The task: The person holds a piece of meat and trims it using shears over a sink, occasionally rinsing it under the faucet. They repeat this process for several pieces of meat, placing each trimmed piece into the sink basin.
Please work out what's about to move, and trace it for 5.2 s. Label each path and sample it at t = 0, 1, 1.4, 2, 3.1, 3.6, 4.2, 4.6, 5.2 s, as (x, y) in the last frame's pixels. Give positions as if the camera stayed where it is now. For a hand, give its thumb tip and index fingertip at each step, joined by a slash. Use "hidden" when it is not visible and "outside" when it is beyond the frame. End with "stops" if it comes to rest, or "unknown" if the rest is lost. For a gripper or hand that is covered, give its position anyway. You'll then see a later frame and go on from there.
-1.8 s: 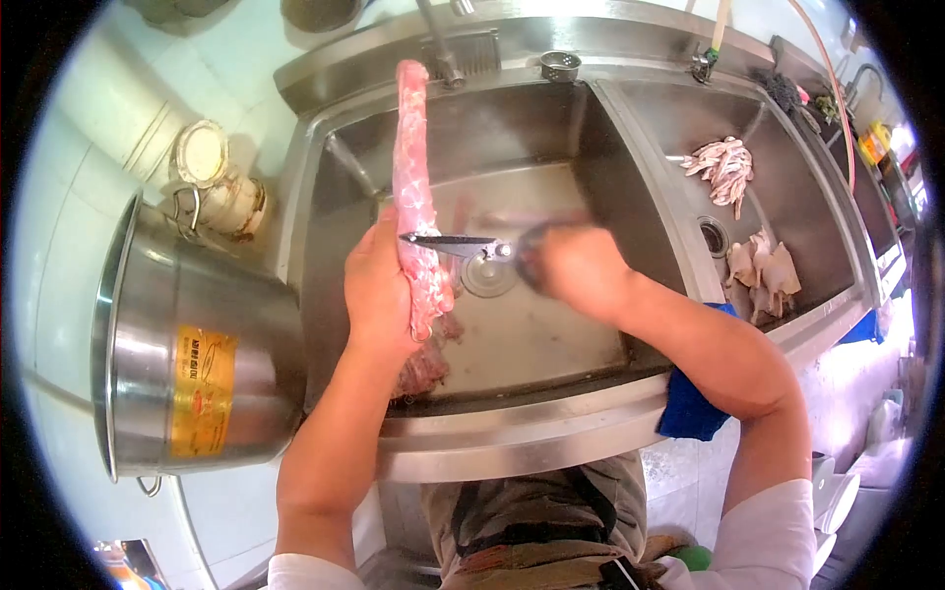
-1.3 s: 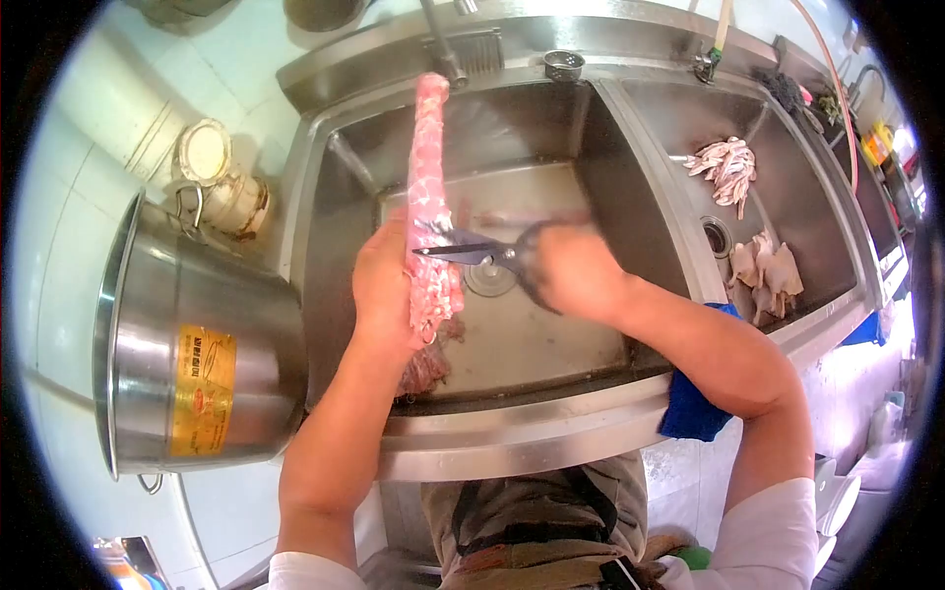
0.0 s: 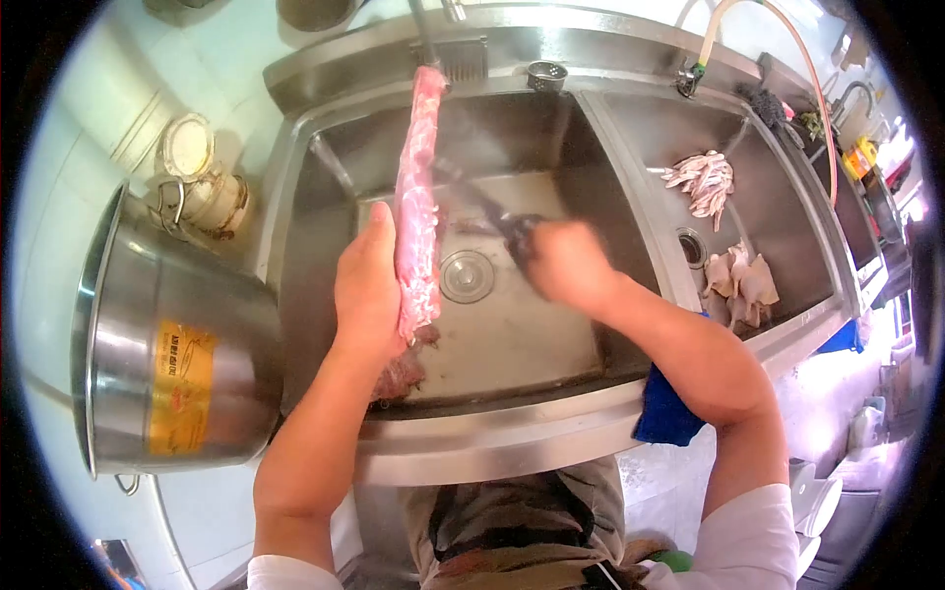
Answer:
long pink piece of raw meat: (418, 204) (421, 206) (407, 219) (413, 230) (431, 224) (438, 228) (418, 230) (418, 242) (420, 244)
left hand: (397, 212)/(424, 221) (422, 255)/(441, 242) (428, 264)/(426, 236) (427, 264)/(423, 234) (442, 276)/(443, 227) (444, 285)/(448, 223) (427, 241)/(432, 242) (438, 264)/(435, 247) (439, 267)/(438, 246)

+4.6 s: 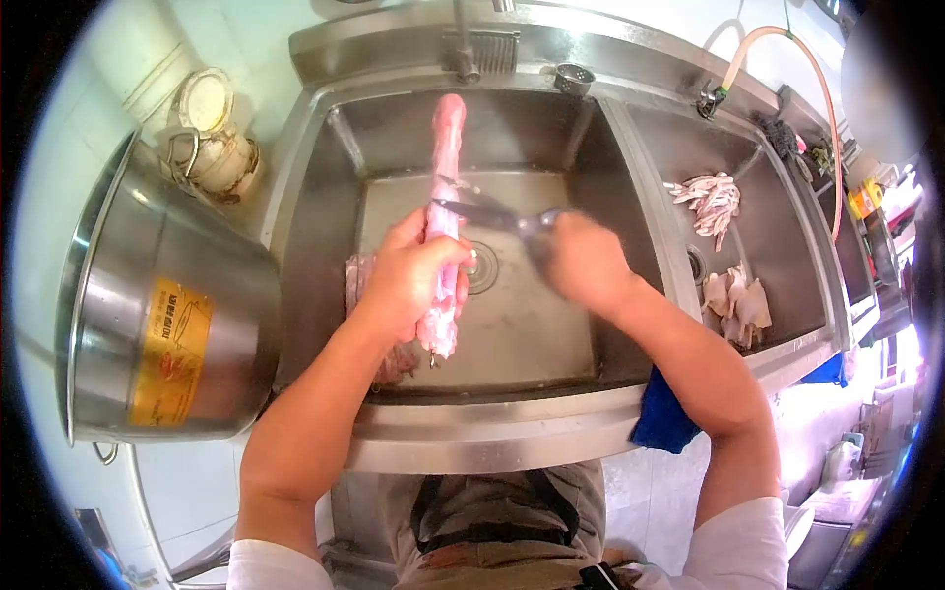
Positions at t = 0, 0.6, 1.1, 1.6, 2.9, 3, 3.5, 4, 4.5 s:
long pink piece of raw meat: (443, 224) (443, 227) (448, 224) (452, 222) (448, 241) (439, 236) (434, 239) (438, 241) (469, 260)
black-handled kitchen shears: (520, 224) (516, 226) (521, 221) (538, 203) (532, 221) (539, 206) (531, 218) (523, 223) (552, 284)
left hand: (461, 248)/(459, 231) (462, 252)/(461, 231) (462, 228)/(461, 230) (468, 238)/(460, 232) (468, 251)/(456, 243) (459, 240)/(453, 240) (455, 242)/(448, 230) (443, 243)/(434, 222) (473, 250)/(475, 221)
right hand: (546, 251)/(561, 234) (543, 250)/(555, 242) (556, 251)/(562, 235) (559, 246)/(571, 243) (560, 249)/(569, 243) (558, 249)/(567, 243) (564, 245)/(575, 237) (559, 251)/(568, 248) (576, 316)/(577, 312)

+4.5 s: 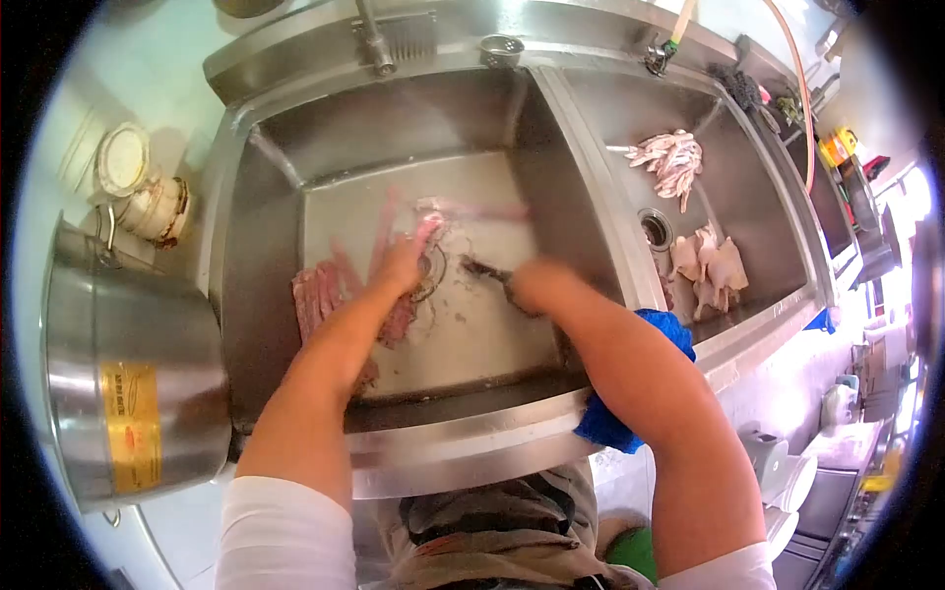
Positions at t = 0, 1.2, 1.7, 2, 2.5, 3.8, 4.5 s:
long pink piece of raw meat: (413, 258) (352, 262) (357, 266) (352, 266) stops
black-handled kitchen shears: (499, 274) (450, 198) (451, 199) (460, 192) (451, 197) (474, 182) (464, 198)
left hand: (415, 248)/(414, 217) (365, 257)/(354, 257) (367, 265)/(361, 256) (362, 266)/(357, 256) (360, 268)/(354, 259) (363, 272)/(362, 271) (360, 271)/(355, 265)
right hand: (529, 306)/(530, 300) (486, 234)/(502, 207) (486, 237)/(503, 215) (485, 242)/(501, 229) (485, 239)/(503, 212) (498, 232)/(512, 217) (491, 238)/(505, 217)

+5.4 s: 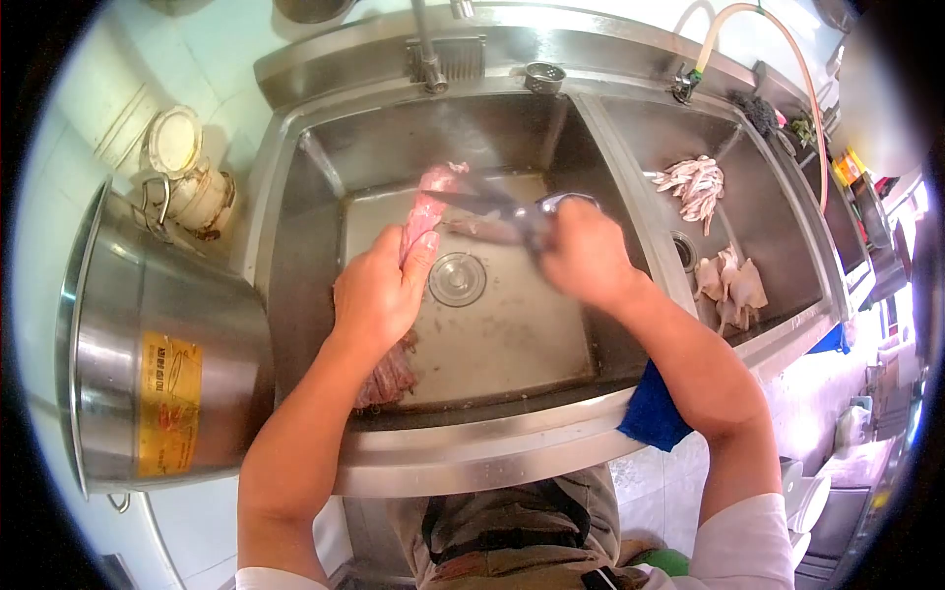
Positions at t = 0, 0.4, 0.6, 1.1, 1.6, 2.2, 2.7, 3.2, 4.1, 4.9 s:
long pink piece of raw meat: (409, 251) (407, 249) (407, 249) (408, 251) (404, 260) (407, 262) (405, 241) (412, 263) (399, 280) (402, 279)
black-handled kitchen shears: (518, 214) (521, 209) (535, 191) (522, 209) (515, 215) (515, 216) (508, 228) (527, 201) (495, 248) (501, 235)
left hand: (429, 241)/(404, 252) (428, 243)/(404, 249) (430, 243)/(409, 252) (431, 244)/(413, 257) (430, 250)/(410, 253) (427, 258)/(400, 265) (414, 246)/(396, 263) (430, 265)/(414, 275) stops
right hand: (547, 241)/(562, 223) (551, 236)/(565, 226) (550, 243)/(563, 237) (551, 248)/(560, 232) (547, 238)/(565, 221) (549, 250)/(561, 230) (534, 272)/(546, 270) (547, 257)/(555, 245) (529, 278)/(542, 269) (526, 271)/(539, 259)

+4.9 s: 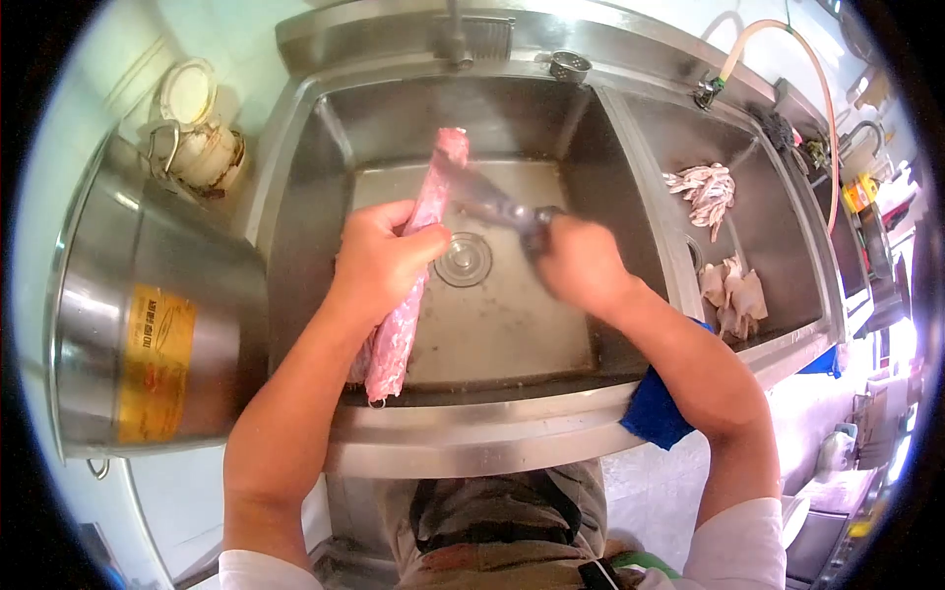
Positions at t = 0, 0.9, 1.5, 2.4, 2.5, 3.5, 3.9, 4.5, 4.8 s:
black-handled kitchen shears: (518, 215) (510, 217) (502, 231) (502, 230) (511, 222) (521, 201) (545, 187) (527, 201) (515, 214)
left hand: (441, 236)/(434, 246) (431, 234)/(427, 226) (434, 234)/(442, 224) (435, 234)/(443, 221) (431, 232)/(437, 221) (430, 234)/(412, 235) (437, 233)/(420, 230) (433, 223)/(425, 242) (436, 229)/(423, 243)
right hand: (541, 254)/(555, 244) (543, 254)/(557, 241) (533, 263)/(550, 242) (537, 252)/(548, 243) (542, 250)/(554, 242) (551, 237)/(568, 217) (558, 234)/(569, 227) (553, 235)/(566, 222) (545, 236)/(558, 223)

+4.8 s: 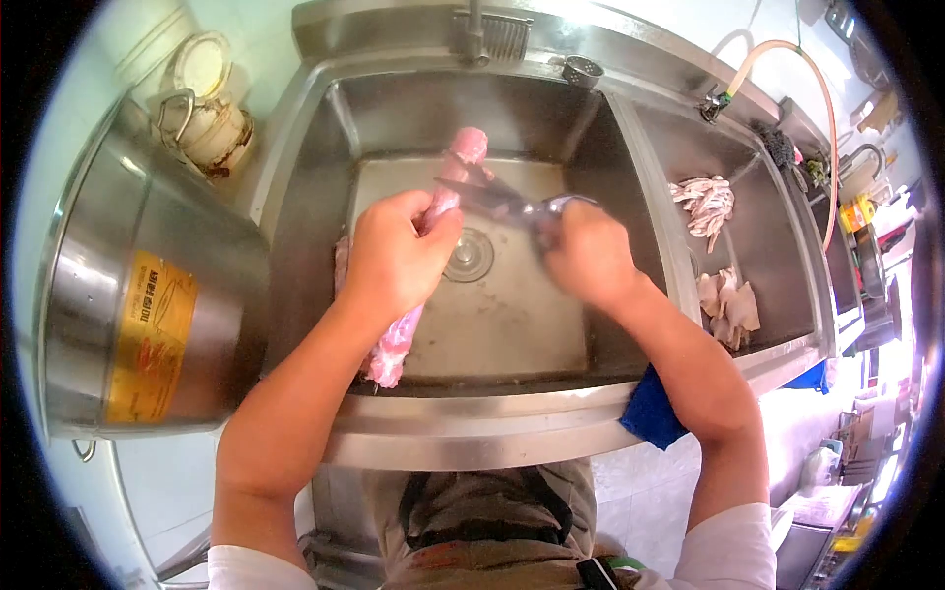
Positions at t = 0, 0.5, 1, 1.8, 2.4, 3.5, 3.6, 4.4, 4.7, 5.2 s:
long pink piece of raw meat: (431, 224) (421, 269) (461, 271) (427, 181) (421, 178) (413, 181) (414, 180) (410, 184) stops
black-handled kitchen shears: (526, 211) (549, 208) (531, 304) (525, 225) (502, 237) (503, 255) (503, 254) (496, 254) (492, 262) (490, 262)
left hand: (452, 219)/(437, 232) (452, 222)/(443, 228) (463, 262)/(456, 228) (410, 114)/(427, 135) (413, 106)/(428, 135) (430, 117)/(418, 144) (431, 118)/(419, 143) (425, 122)/(411, 144) (424, 121)/(409, 143) (421, 131)/(408, 150)
right hand: (553, 235)/(567, 222) (563, 253)/(569, 251) (558, 314)/(556, 316) (547, 264)/(555, 246) (540, 269)/(551, 256) (543, 274)/(548, 260) (542, 273)/(548, 259) (530, 273)/(543, 258) (524, 281)/(535, 278) (527, 290)/(534, 280)

